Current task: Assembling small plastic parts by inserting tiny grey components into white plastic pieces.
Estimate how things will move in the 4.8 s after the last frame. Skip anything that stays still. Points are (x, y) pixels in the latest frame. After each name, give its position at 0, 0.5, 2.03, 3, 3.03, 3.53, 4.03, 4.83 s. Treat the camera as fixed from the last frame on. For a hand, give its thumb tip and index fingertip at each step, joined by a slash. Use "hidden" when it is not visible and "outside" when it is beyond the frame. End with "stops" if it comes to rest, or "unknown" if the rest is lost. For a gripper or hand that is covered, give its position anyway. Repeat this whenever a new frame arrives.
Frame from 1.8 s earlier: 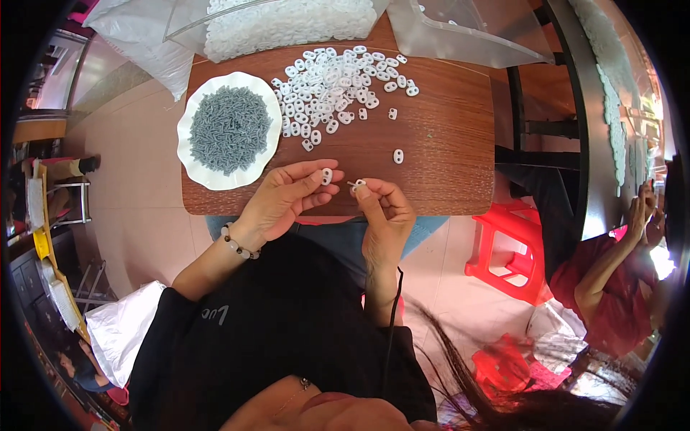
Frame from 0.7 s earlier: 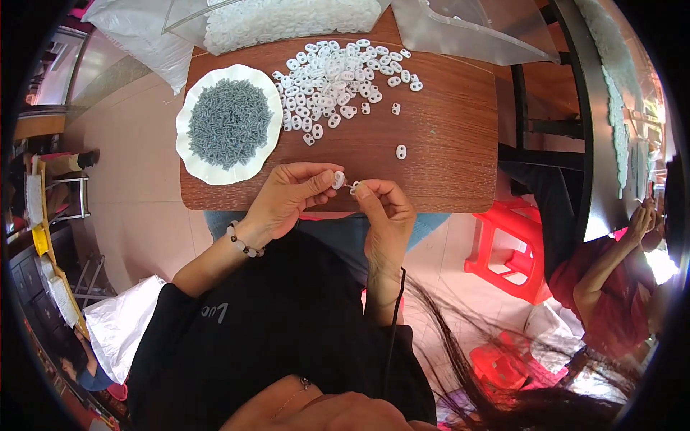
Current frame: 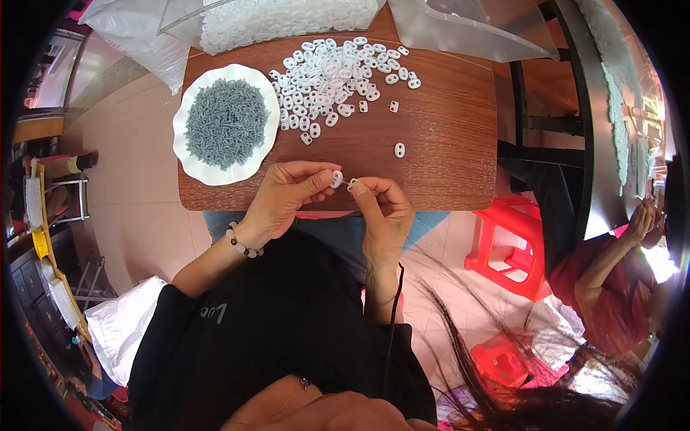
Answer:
white oval two-hole plastic shell: (336, 179) (338, 183) (349, 215) (346, 228) (346, 228) (344, 229) (344, 221) (358, 206)
left hand: (326, 176)/(336, 168) (331, 182)/(339, 171) (344, 205)/(349, 211) (341, 223)/(344, 229) (341, 223)/(343, 230) (339, 223)/(341, 233) (342, 222)/(345, 229) (345, 190)/(336, 208)
right hand: (359, 187)/(361, 183) (352, 188)/(354, 182) (344, 234)/(339, 188) (341, 242)/(339, 203) (341, 242)/(338, 204) (336, 237)/(337, 207) (339, 228)/(340, 206) (364, 222)/(346, 185)

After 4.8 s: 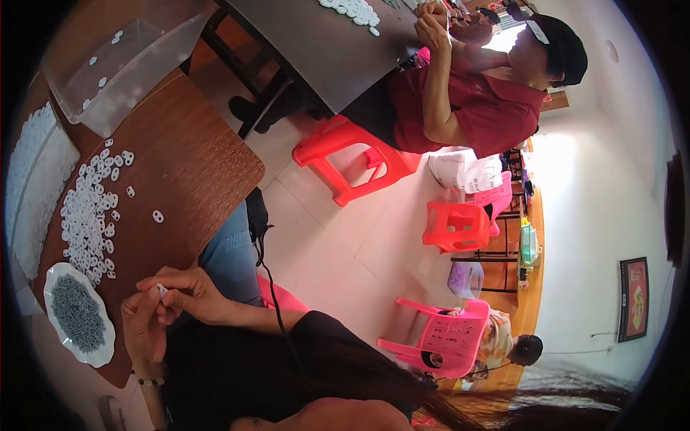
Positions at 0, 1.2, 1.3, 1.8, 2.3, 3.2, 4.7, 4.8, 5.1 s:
white oval two-hole plastic shell: (162, 291) (159, 281) (160, 282) (163, 285) (163, 288) (111, 119) hidden hidden hidden
left hand: (149, 288)/(156, 305) (146, 285)/(164, 288) (147, 286)/(165, 289) (152, 289)/(168, 289) (153, 291)/(169, 291) (108, 115)/(109, 151) (144, 291)/(143, 286) (144, 291)/(143, 285) (139, 286)/(139, 280)
right hand: (166, 301)/(143, 287) (173, 271)/(146, 269) (173, 272)/(146, 270) (170, 274)/(148, 281) (170, 285)/(148, 282) (171, 267)/(155, 273) (153, 283)/(145, 270) stops

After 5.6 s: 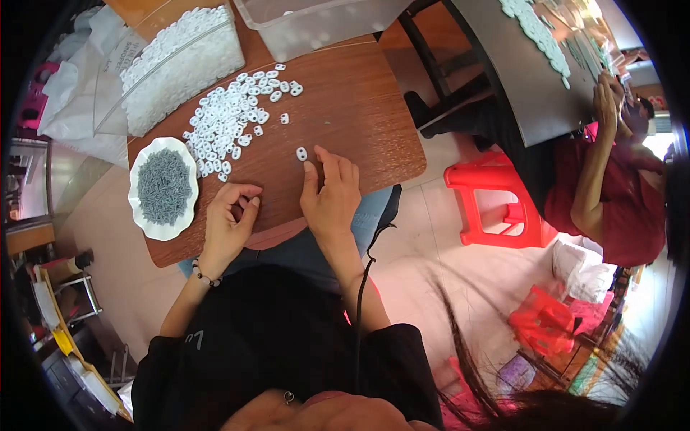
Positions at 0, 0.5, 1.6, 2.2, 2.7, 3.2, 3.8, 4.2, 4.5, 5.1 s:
white oval two-hole plastic shell: (301, 154) (286, 150) hidden (240, 164) stops
small white plastic insert: hidden hidden hidden (238, 179) (241, 185) (242, 184) (260, 195) stops
tiny grey spring: hidden hidden hidden hidden hidden (175, 180) (247, 188) (253, 195) stops
left hand: (255, 201)/(257, 194) (180, 201)/(178, 196) (172, 190)/(170, 186) (173, 195)/(171, 188) (163, 184)/(160, 186) (165, 186)/(172, 181) (233, 189)/(244, 186) (241, 193)/(250, 194) stops
right hand: (313, 165)/(321, 149) (288, 155)/(291, 143) (235, 174)/(232, 168) (241, 181)/(240, 171) (243, 186)/(243, 175) (240, 190)/(240, 176) (262, 194)/(261, 180) (264, 203)/(264, 190) stops

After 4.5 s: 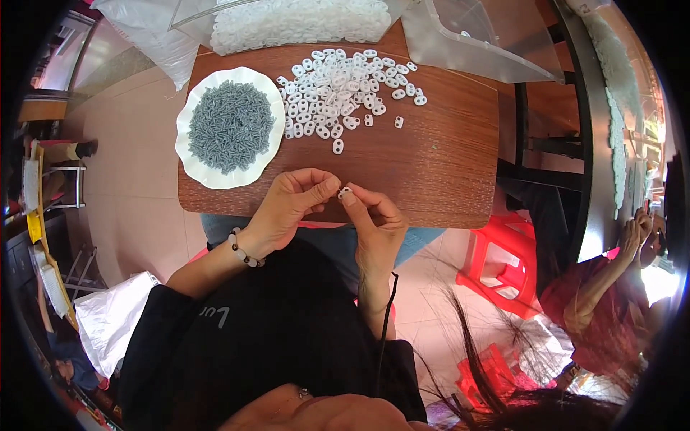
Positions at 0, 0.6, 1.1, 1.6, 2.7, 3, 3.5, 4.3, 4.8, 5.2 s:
white oval two-hole plastic shell: (337, 145) (337, 145) (337, 145) (337, 145) (337, 145) (337, 145) (337, 145) (340, 148) (341, 158) (345, 177)
small white plastic insert: (344, 192) (343, 192) (342, 191) (344, 191) (343, 191) (346, 187) (351, 189) (371, 199) stops
tiny grey spring: (340, 187) (339, 188) (338, 190) (339, 189) (339, 189) (341, 182) (345, 185) (367, 193) stops
left hand: (331, 182)/(336, 186) (331, 183)/(335, 187) (330, 184)/(335, 185) (328, 182)/(336, 187) (330, 186)/(338, 189) (327, 178)/(339, 185) (323, 176)/(337, 180) (339, 157)/(339, 142) (337, 166)/(343, 151) (346, 170)/(348, 177)
right hand: (348, 198)/(352, 186) (348, 197)/(350, 187) (344, 197)/(348, 188) (348, 197)/(350, 187) (346, 196)/(348, 189) (352, 191)/(352, 184) (355, 193)/(357, 186) (376, 201)/(378, 194) stops

